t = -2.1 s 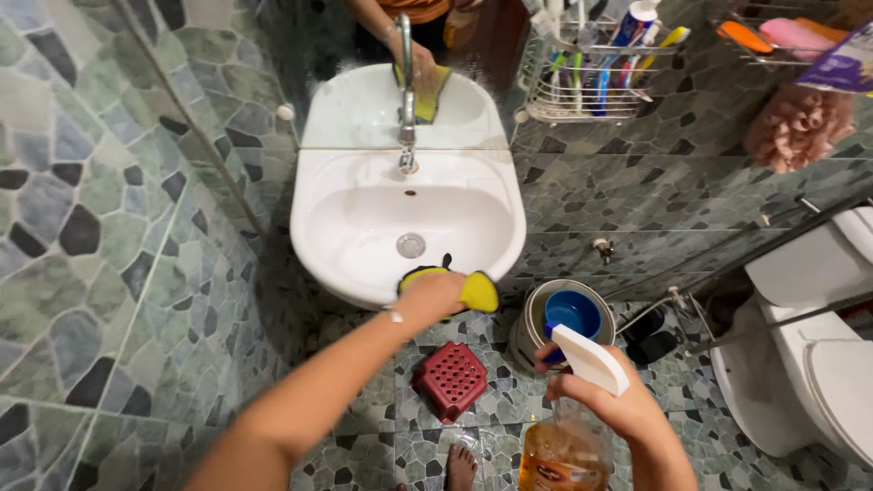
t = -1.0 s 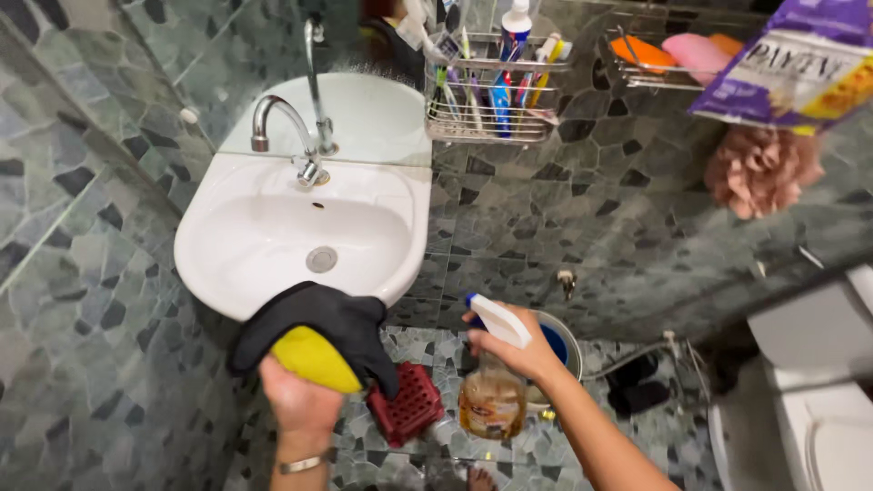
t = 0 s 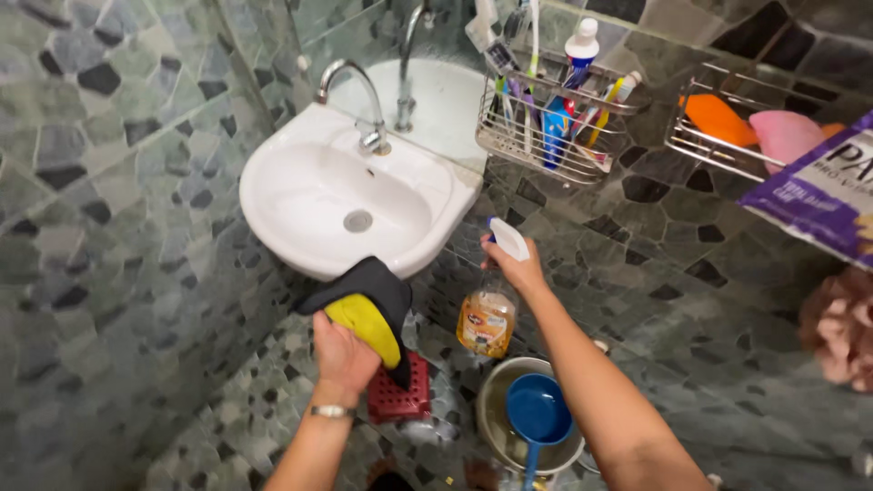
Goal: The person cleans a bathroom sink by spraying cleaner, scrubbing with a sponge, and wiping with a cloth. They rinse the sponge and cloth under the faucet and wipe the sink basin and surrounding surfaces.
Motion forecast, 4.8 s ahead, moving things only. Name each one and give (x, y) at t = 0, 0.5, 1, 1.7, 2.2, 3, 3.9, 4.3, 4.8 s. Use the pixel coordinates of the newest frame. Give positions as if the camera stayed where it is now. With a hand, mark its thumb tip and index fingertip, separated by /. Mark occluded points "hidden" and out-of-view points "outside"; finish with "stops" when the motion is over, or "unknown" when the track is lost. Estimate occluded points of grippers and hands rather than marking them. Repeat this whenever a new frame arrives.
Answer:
yellow and dark gray cloth: (364, 314) (411, 346) (390, 374) (300, 410) (219, 412) (213, 336) (221, 292) (220, 250) (179, 254)
spray bottle of orange cleaner: (491, 297) (519, 305) (498, 353) (394, 400) (313, 415) (271, 375) (179, 313) (115, 297) (123, 294)
left hand: (320, 298)/(364, 279) (368, 347)/(404, 312) (349, 391)/(377, 348) (239, 435)/(274, 391) (149, 425)/(191, 393) (155, 331)/(186, 309) (190, 262)/(221, 265) (225, 267)/(224, 264) (169, 266)/(172, 240)
right hand: (487, 245)/(485, 242) (498, 267)/(492, 255) (476, 322)/(472, 314) (372, 362)/(372, 348) (301, 374)/(306, 359) (256, 337)/(262, 323) (191, 274)/(203, 269) (120, 272)/(138, 257) (124, 263)/(147, 252)

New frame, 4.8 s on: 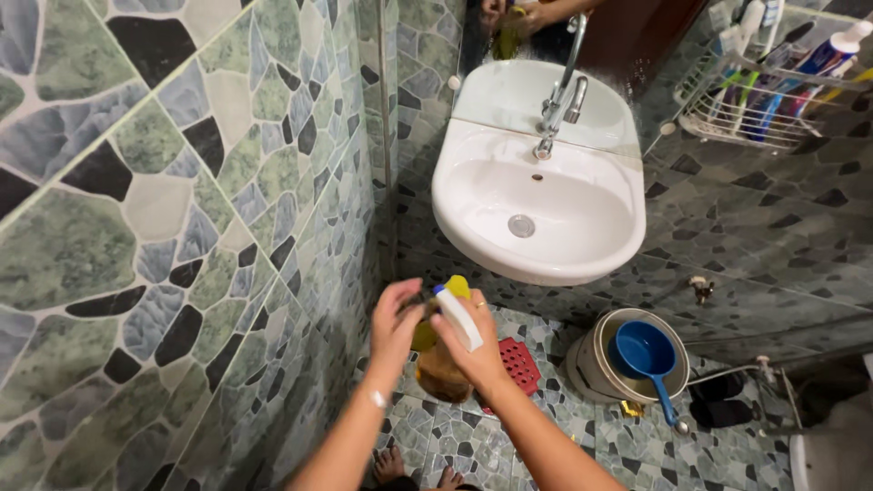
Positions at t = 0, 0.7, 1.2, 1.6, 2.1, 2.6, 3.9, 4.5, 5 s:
yellow and dark gray cloth: (439, 300) (472, 305) (525, 318) (496, 309) (487, 283) (524, 255) (513, 207) (538, 174) (529, 206)
spray bottle of orange cleaner: (447, 352) (435, 347) (404, 311) (390, 271) (395, 232) (394, 177) (516, 79) (501, 85) (501, 85)
left hand: (425, 315)/(417, 289) (453, 301)/(435, 282) (425, 255)/(425, 256) (402, 209)/(406, 215) (407, 171)/(410, 182) (424, 105)/(421, 115) (543, 30)/(536, 15) (500, 165)/(501, 171) (527, 180)/(529, 186)
right hand: (435, 321)/(442, 305) (476, 327)/(477, 277) (538, 314)/(541, 282) (521, 301)/(523, 269) (514, 274)/(513, 245) (569, 217)/(576, 196) (533, 177)/(539, 131) (548, 141)/(543, 133) (544, 174)/(543, 172)

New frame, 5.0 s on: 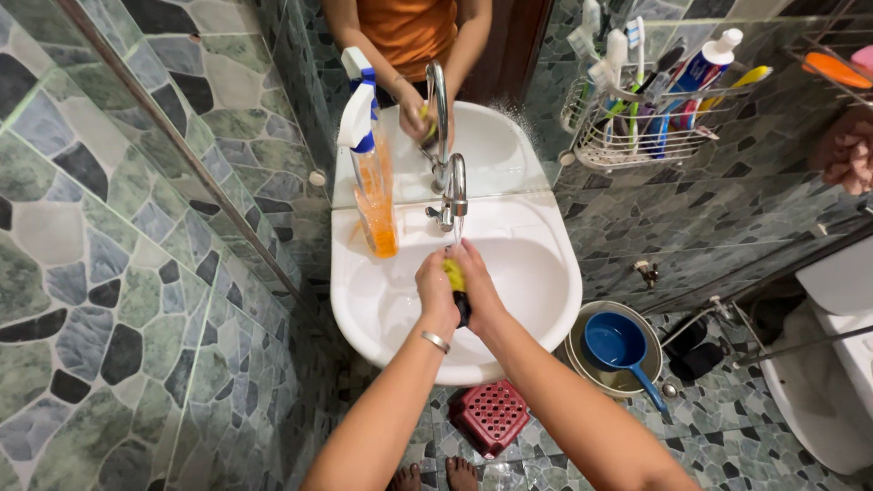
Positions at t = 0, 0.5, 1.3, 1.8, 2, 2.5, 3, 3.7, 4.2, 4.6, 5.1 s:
yellow and dark gray cloth: (456, 282) (456, 278) (464, 277) (444, 294) (467, 282) (449, 293) (464, 297) (457, 275) (444, 267) (452, 269) (456, 268)
left hand: (445, 251)/(450, 256) (479, 288)/(475, 274) (477, 298)/(458, 292) (454, 280)/(441, 275) (470, 270)/(467, 260) (466, 302)/(453, 264) (472, 281)/(459, 260) (453, 247)/(452, 267) (469, 276)/(470, 264) (476, 280)/(463, 280) (474, 280)/(463, 289)
right hand: (459, 252)/(457, 245) (436, 264)/(435, 245) (462, 235)/(455, 250) (435, 256)/(441, 292) (468, 244)/(456, 262) (454, 253)/(440, 245) (426, 213)/(416, 199) (460, 235)/(447, 238) (427, 245)/(416, 233) (420, 216)/(433, 243) (451, 216)/(449, 252)

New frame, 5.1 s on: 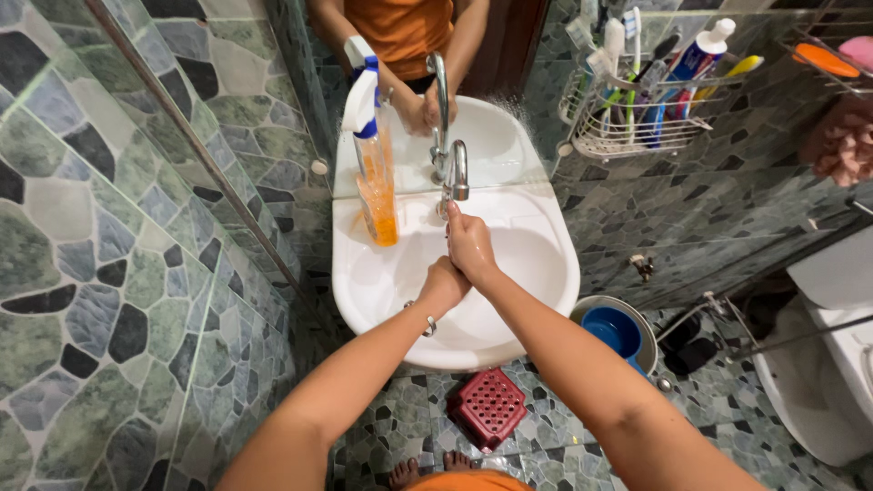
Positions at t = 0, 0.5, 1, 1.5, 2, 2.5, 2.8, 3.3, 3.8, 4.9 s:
yellow and dark gray cloth: (455, 254) (459, 254) (568, 246) (681, 306) (700, 293) (655, 279) (582, 236) (572, 238) (576, 249) (566, 237)
left hand: (473, 268)/(462, 277) (472, 267)/(458, 239) (528, 205)/(529, 209) (737, 246)/(726, 243) (632, 257)/(623, 254) (624, 274)/(612, 270) (629, 269)/(618, 263) (621, 260)/(611, 254) (611, 266)/(601, 260) (602, 260)/(591, 255)
right hand: (450, 203)/(449, 238) (479, 231)/(470, 230) (614, 201)/(595, 200) (718, 313)/(679, 269) (807, 282)/(714, 256) (673, 244)/(624, 245) (537, 267)/(522, 255) (528, 269)/(511, 262) (537, 240)/(515, 245) (513, 225)/(516, 220)

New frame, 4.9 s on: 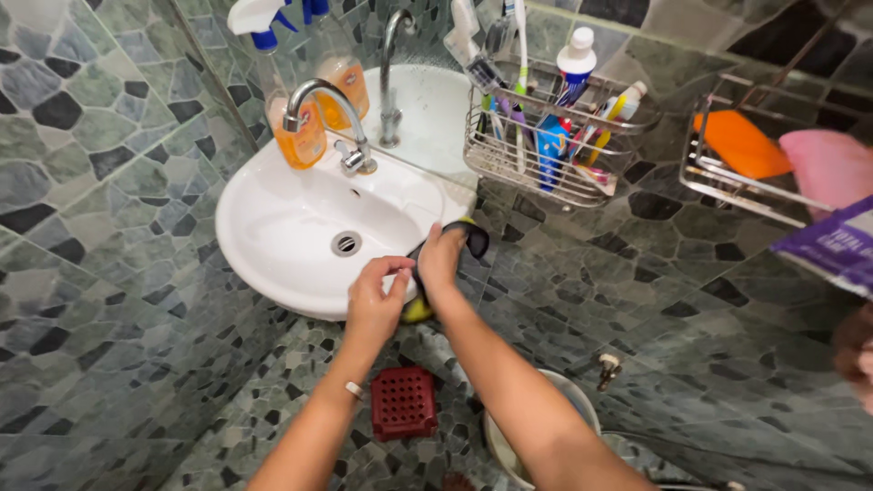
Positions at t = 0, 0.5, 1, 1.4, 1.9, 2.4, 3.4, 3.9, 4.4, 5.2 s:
yellow and dark gray cloth: (450, 252) (452, 245) (454, 241) (447, 242) (455, 239) (456, 230) (465, 236) (456, 234) (388, 296) (472, 228)
left hand: (405, 269)/(407, 261) (402, 281)/(406, 268) (397, 290)/(397, 271) (400, 293)/(397, 273) (402, 294)/(397, 279) (404, 292)/(397, 277) (377, 274)/(386, 259) (351, 276)/(365, 273) (308, 285)/(326, 277) (344, 306)/(356, 295)
right hand: (436, 223)/(453, 225) (431, 229)/(455, 220) (437, 217)/(459, 205) (422, 231)/(445, 211) (432, 210)/(438, 190) (428, 206)/(429, 183) (444, 217)/(466, 210) (435, 224)/(451, 211) (363, 286)/(390, 274) (472, 200)/(490, 212)

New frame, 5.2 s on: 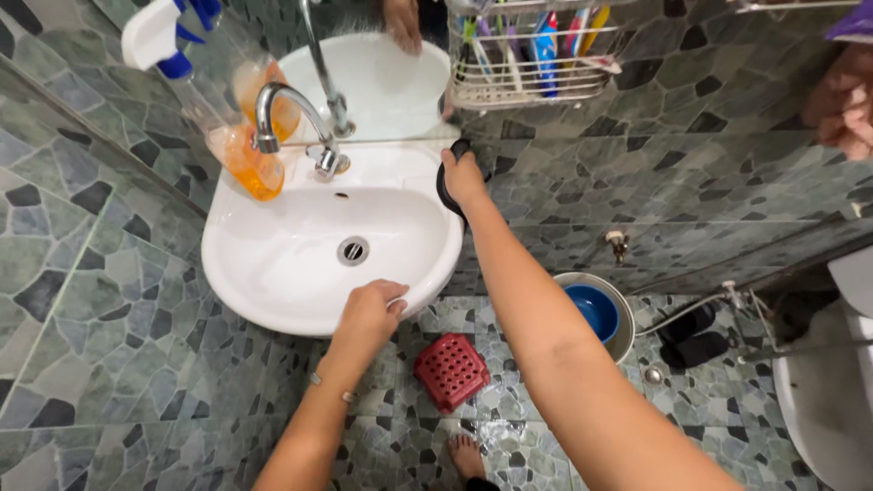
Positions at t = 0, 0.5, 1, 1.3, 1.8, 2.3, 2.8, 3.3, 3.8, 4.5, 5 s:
yellow and dark gray cloth: (453, 177) (446, 284) (454, 271) (403, 315) (462, 210) (462, 225) (458, 216) (454, 175) (456, 256) (381, 320) (462, 247)
left hand: (400, 303)/(402, 288) (382, 310)/(392, 293) (305, 321)/(316, 311) (311, 325)/(318, 309) (337, 327)/(336, 311) (337, 329)/(336, 314) (337, 329)/(334, 318) (422, 300)/(416, 296) (387, 283)/(389, 289) (316, 305)/(326, 298) (329, 307)/(336, 305)
right hand: (443, 150)/(461, 155) (424, 267)/(462, 248) (439, 251)/(475, 244) (387, 287)/(438, 293) (448, 193)/(479, 192) (440, 226)/(486, 204) (435, 209)/(482, 198) (431, 160)/(467, 166) (446, 236)/(467, 237) (361, 288)/(411, 316) (453, 241)/(481, 225)

